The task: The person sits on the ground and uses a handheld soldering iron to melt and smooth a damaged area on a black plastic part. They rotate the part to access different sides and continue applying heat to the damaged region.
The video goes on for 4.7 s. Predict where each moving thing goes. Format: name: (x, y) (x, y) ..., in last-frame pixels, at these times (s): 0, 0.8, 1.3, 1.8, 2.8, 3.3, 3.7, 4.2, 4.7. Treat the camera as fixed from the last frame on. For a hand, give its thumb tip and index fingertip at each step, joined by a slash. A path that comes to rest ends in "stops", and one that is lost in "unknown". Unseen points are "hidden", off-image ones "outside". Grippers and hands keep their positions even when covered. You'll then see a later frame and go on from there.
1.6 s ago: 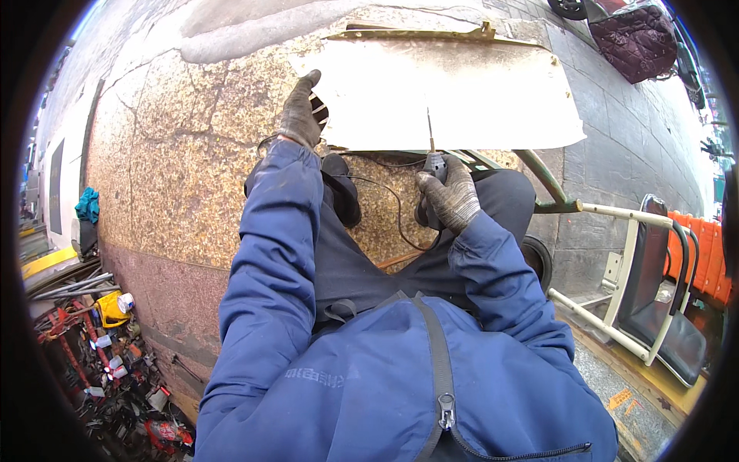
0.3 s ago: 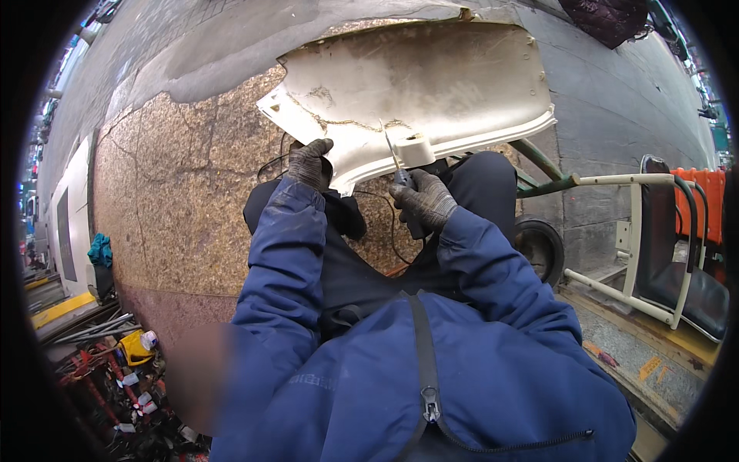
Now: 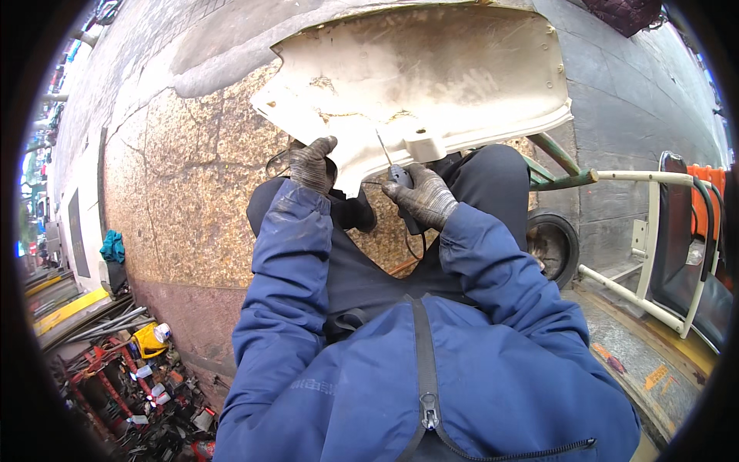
left hand: (332, 142)/(323, 119) (334, 150)/(319, 130) (335, 150)/(321, 139) (333, 149)/(317, 137) (335, 149)/(319, 137) (334, 152)/(320, 139) (334, 150)/(317, 137) (335, 152)/(320, 139) (334, 151)/(315, 135)

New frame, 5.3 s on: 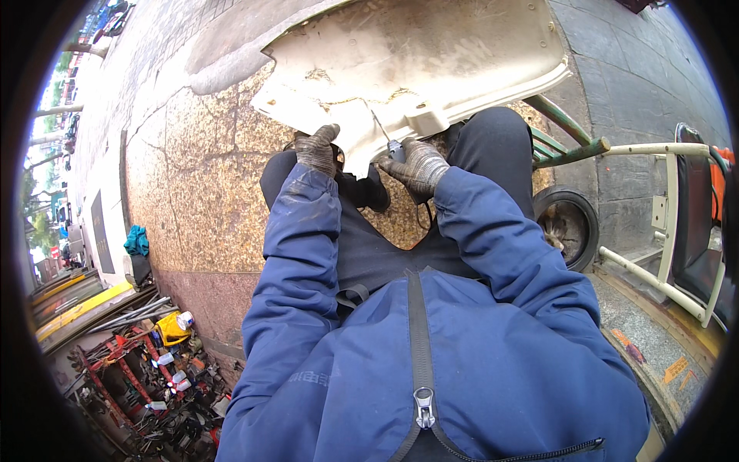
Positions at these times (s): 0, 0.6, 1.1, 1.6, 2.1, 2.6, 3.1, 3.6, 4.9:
corded soldering iron: (395, 149) (396, 147) (395, 146) (391, 146) (392, 148) (392, 146) (393, 148) (390, 146) (372, 140)
right hand: (382, 168)/(402, 155) (381, 166)/(401, 155) (380, 165)/(401, 153) (376, 164)/(400, 150) (376, 165)/(400, 153) (377, 165)/(400, 153) (378, 165)/(404, 154) (377, 164)/(402, 150) (368, 161)/(377, 134)

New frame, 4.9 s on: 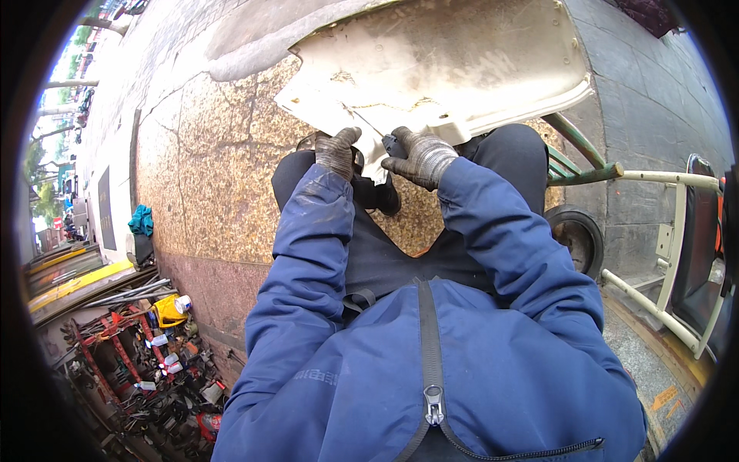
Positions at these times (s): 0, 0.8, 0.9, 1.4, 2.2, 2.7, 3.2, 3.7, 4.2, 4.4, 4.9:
corded soldering iron: (391, 144) (383, 143) (383, 143) (382, 142) (382, 120) stops
right hand: (385, 166)/(396, 139) (376, 162)/(392, 138) (376, 162)/(392, 138) (374, 161)/(392, 136) (374, 138)/(395, 118) stops

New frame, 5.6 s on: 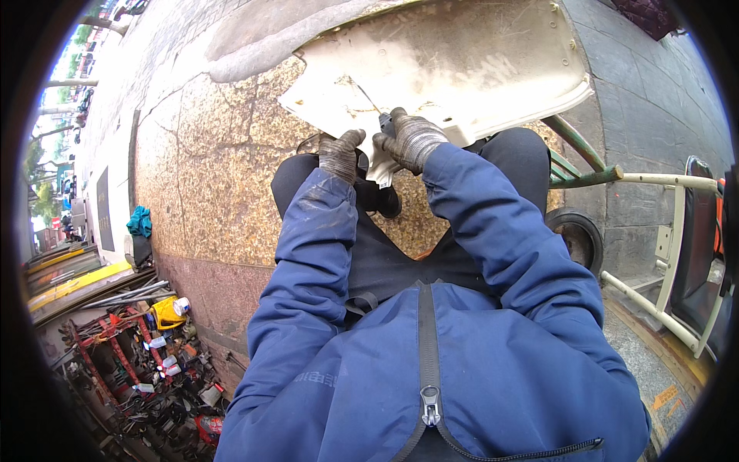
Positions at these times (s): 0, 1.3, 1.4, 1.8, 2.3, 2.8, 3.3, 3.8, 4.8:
corded soldering iron: (386, 122) (387, 125) (386, 126) (386, 126) (385, 128) (386, 129) (389, 130) (388, 131) (436, 154)
right hand: (378, 139)/(399, 122) (379, 142)/(400, 124) (376, 141)/(401, 125) (377, 144)/(400, 126) (378, 144)/(399, 126) (378, 145)/(400, 127) (379, 144)/(403, 130) (382, 148)/(402, 133) (422, 167)/(446, 153)

